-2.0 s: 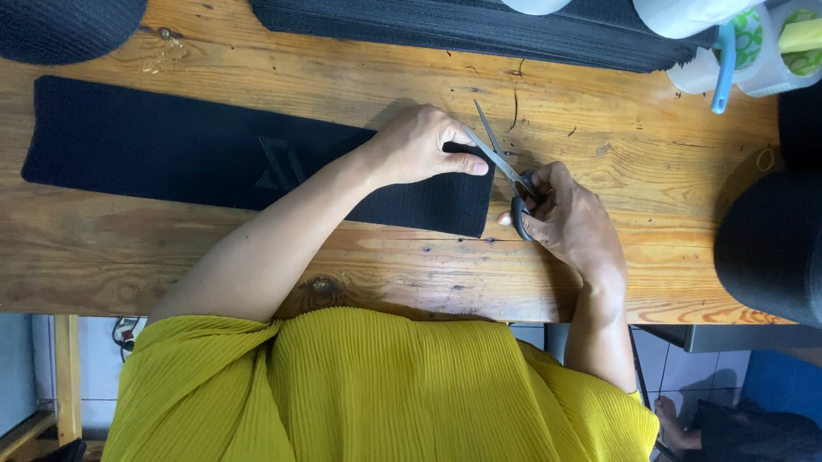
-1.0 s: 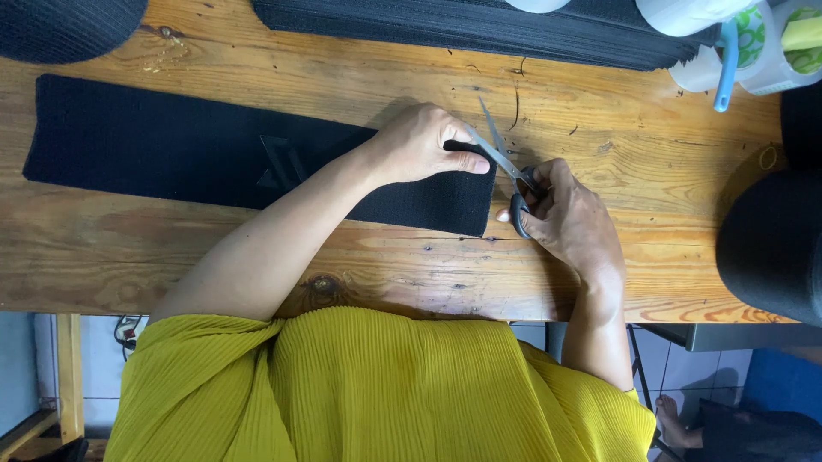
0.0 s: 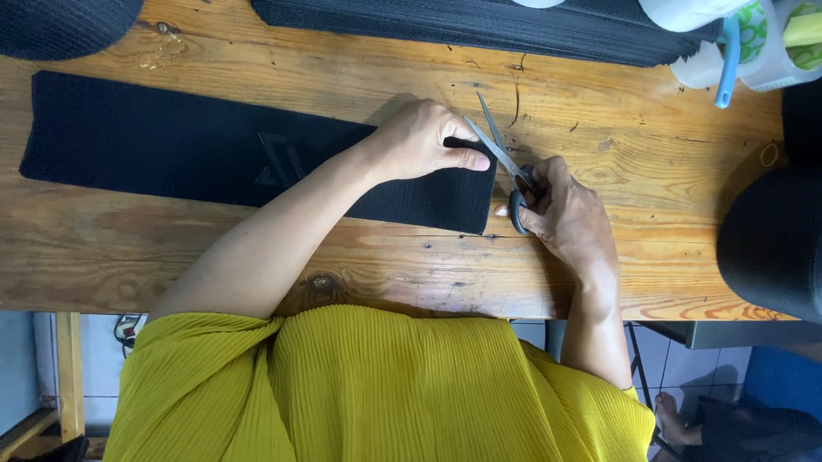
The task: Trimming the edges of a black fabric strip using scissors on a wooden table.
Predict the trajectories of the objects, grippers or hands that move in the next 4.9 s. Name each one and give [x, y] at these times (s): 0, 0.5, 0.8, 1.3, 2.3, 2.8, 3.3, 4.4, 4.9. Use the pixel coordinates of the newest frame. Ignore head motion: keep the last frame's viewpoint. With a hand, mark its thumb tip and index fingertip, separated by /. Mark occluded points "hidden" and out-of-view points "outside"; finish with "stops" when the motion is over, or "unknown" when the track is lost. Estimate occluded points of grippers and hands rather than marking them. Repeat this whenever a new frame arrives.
black-handled scissors: [511, 166] [510, 167] [523, 167] [515, 172] [512, 168] [511, 167] [511, 161] [502, 148] [505, 150]
left hand: [489, 162]/[441, 164] [485, 160]/[440, 161] [488, 161]/[445, 162] [489, 160]/[451, 167] [484, 160]/[456, 164] [486, 158]/[441, 163] [487, 155]/[436, 160] [486, 142]/[442, 154] [485, 148]/[478, 141]
right hand: [504, 210]/[533, 183] [503, 209]/[532, 185] [509, 204]/[537, 192] [511, 211]/[539, 188] [511, 213]/[538, 185] [513, 210]/[539, 184] [511, 205]/[535, 179] [500, 197]/[529, 164] [505, 195]/[535, 163]

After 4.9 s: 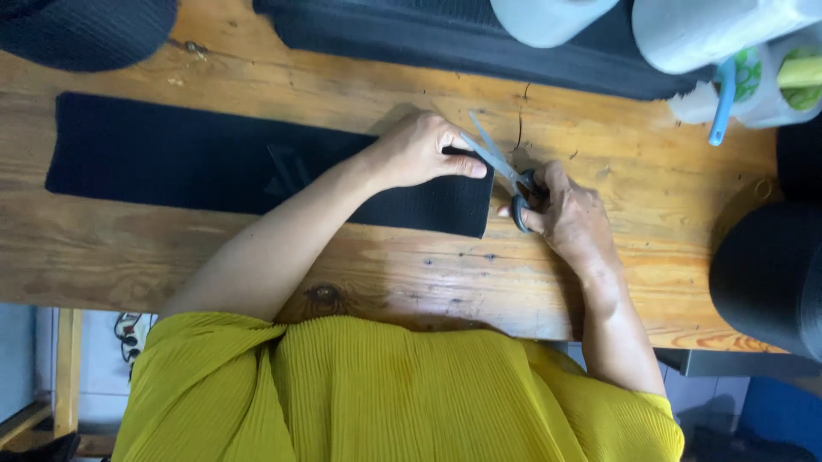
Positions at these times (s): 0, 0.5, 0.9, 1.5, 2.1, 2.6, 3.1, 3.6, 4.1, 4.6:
left hand: [489, 172]/[483, 165] [478, 177]/[483, 162] [485, 179]/[486, 173] [492, 170]/[466, 177] [487, 169]/[447, 173] [485, 175]/[474, 171] [484, 179]/[485, 158] [485, 181]/[489, 161] [485, 179]/[489, 160] [486, 176]/[479, 164]
right hand: [507, 216]/[537, 186] [511, 216]/[537, 183] [511, 215]/[536, 181] [510, 214]/[537, 186] [515, 208]/[534, 185] [529, 221]/[548, 191] [519, 219]/[539, 194] [516, 218]/[538, 191] [512, 220]/[536, 193] [518, 209]/[543, 194]

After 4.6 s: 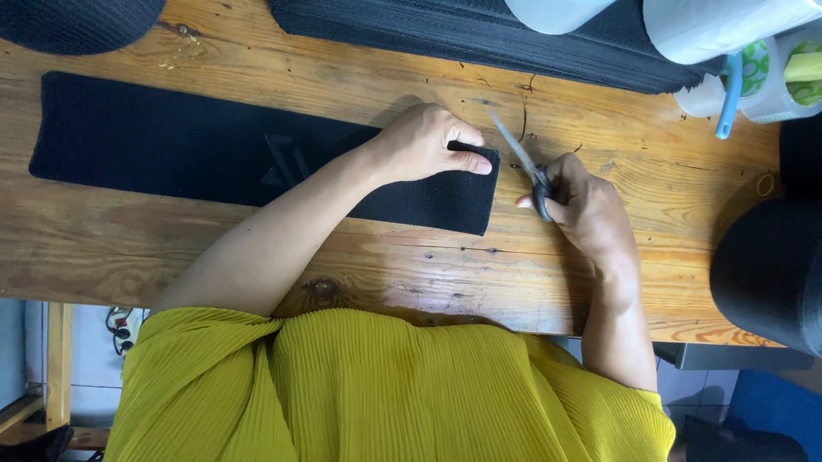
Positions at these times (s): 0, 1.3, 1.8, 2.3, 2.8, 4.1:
black-handled scissors: [528, 166] [538, 148] [525, 175] [517, 178] stops
left hand: [490, 168]/[483, 156] [486, 157]/[494, 145] [484, 154]/[492, 145] [485, 152]/[481, 154] [488, 152]/[460, 166] [489, 153]/[483, 160]
right hand: [521, 203]/[547, 188] [498, 182]/[531, 159] [522, 225]/[544, 203] [522, 224]/[542, 204] stops

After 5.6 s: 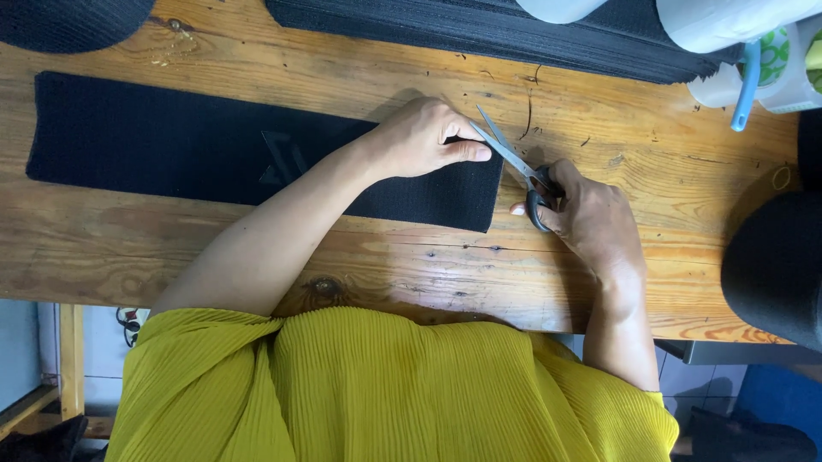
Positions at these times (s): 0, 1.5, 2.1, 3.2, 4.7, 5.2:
black-handled scissors: [520, 166] [525, 170] [525, 166] [534, 165] [553, 129] [533, 182]
left hand: [491, 150]/[449, 164] [488, 154]/[490, 146] [485, 154]/[491, 143] [490, 153]/[485, 154] [486, 144]/[487, 153] [487, 146]/[494, 151]
right hand: [522, 206]/[548, 193] [526, 215]/[550, 193] [536, 213]/[555, 194] [528, 203]/[559, 199] [514, 184]/[522, 174] [527, 227]/[541, 227]

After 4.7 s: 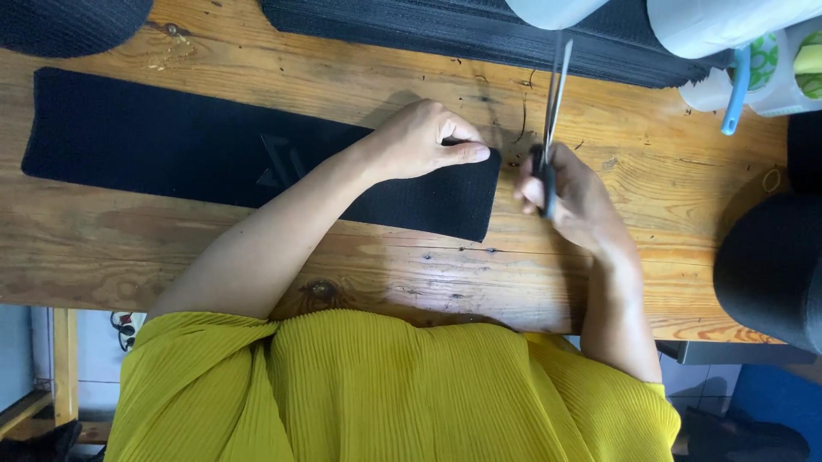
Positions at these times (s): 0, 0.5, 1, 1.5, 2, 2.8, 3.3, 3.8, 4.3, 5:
black-handled scissors: [548, 132] [529, 184] [517, 176] [516, 176] [519, 176] [517, 175] [517, 173] [530, 174] [522, 172] [521, 176]
left hand: [483, 147]/[484, 156] [483, 149]/[491, 154] [482, 148]/[483, 158] [481, 150]/[477, 164] [482, 150]/[473, 165] [486, 150]/[465, 171] [488, 149]/[456, 169] [486, 151]/[461, 169] [489, 152]/[456, 170] [484, 151]/[467, 168]
right hand: [510, 186]/[518, 177] [523, 229]/[537, 229] [516, 224]/[532, 226] [515, 226]/[537, 227] [512, 225]/[539, 229] [513, 223]/[549, 222] [513, 219]/[545, 220] [526, 217]/[553, 220] [524, 218]/[551, 220] [518, 221]/[551, 224]

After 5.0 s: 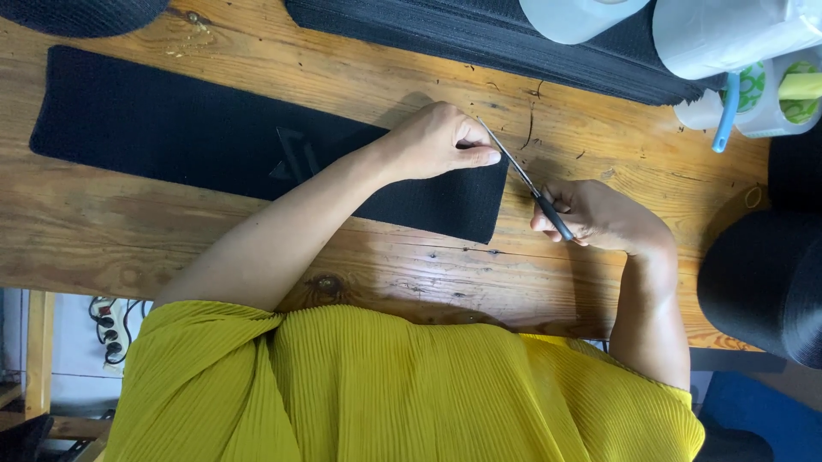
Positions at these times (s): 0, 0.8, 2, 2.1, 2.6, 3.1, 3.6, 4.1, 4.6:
black-handled scissors: [527, 180] [559, 143] [550, 185] [550, 185] [553, 187] [548, 187] [550, 193] [556, 180] [629, 168]
black fabric strip with logo: [277, 151] [276, 149] [308, 173] [307, 174] [310, 180] [304, 178] [307, 164] [308, 163] [314, 168]
left hand: [494, 154]/[477, 170] [493, 152]/[476, 164] [491, 155]/[493, 144] [490, 156]/[491, 147] [521, 159]/[531, 140] [521, 157]/[528, 149] [516, 161]/[521, 157] [515, 145]/[505, 141] [498, 117]/[445, 121]
right hand: [523, 223]/[553, 227] [536, 184]/[551, 174] [504, 189]/[532, 175] [502, 191]/[532, 175] [505, 193]/[533, 177] [502, 191]/[530, 179] [504, 193]/[533, 179] [502, 188]/[530, 173] [555, 187]/[579, 161]

